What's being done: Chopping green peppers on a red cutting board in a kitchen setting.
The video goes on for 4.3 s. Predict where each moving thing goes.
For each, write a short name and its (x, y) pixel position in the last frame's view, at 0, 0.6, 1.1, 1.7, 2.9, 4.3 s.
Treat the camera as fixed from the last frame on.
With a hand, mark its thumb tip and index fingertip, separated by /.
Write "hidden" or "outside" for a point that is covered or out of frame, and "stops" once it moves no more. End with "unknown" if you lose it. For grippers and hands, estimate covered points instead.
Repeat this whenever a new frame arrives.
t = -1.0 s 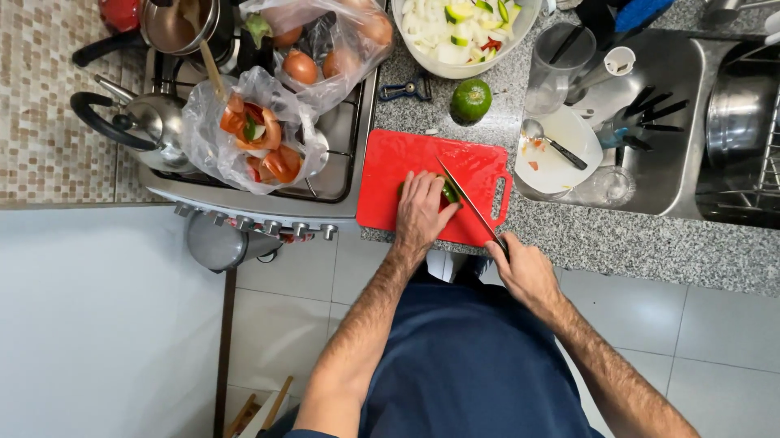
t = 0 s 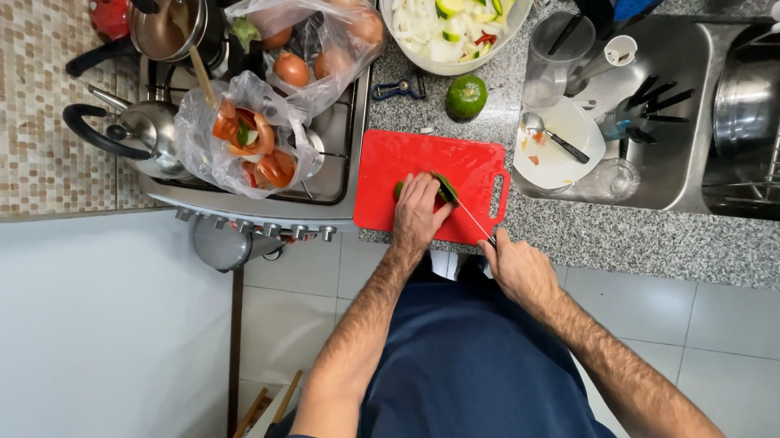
black-handled kitchen knife: (474, 219) (461, 208) (481, 231) (457, 237) (422, 223) (429, 238)
green vegetable chunk: (423, 189) (422, 188) (422, 190) (400, 206) stops
left hand: (454, 205)/(441, 182) (454, 203)/(448, 180) (455, 201)/(450, 183) (408, 219)/(392, 195) (405, 215)/(400, 193) (406, 216)/(393, 202)
right hand: (483, 245)/(497, 248) (474, 234)/(489, 235) (494, 261)/(511, 267) (468, 273)/(482, 274) (429, 246)/(448, 249) (437, 269)/(456, 272)

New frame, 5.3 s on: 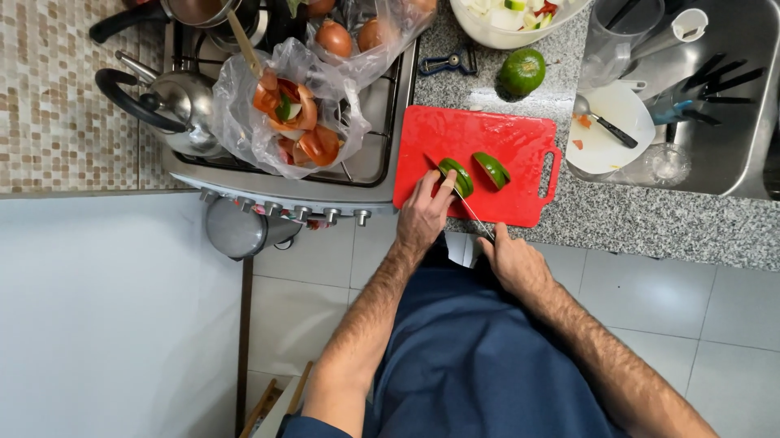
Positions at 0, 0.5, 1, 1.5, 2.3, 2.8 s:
black-handled kitchen knife: (470, 212) (542, 268) (523, 232) (488, 209) stops
green vegetable chunk: (455, 178) (454, 184) (449, 163) stops
left hand: (453, 193)/(455, 172) (443, 199)/(460, 163) (437, 160)/(431, 151) (447, 195)/(437, 165) (465, 189)/(448, 145) (461, 183)/(447, 143)
right hand: (482, 242)/(499, 241) (567, 310)/(583, 318) (541, 280)/(551, 288) (490, 238)/(499, 246) (491, 244)/(502, 244) (496, 241)/(513, 245)

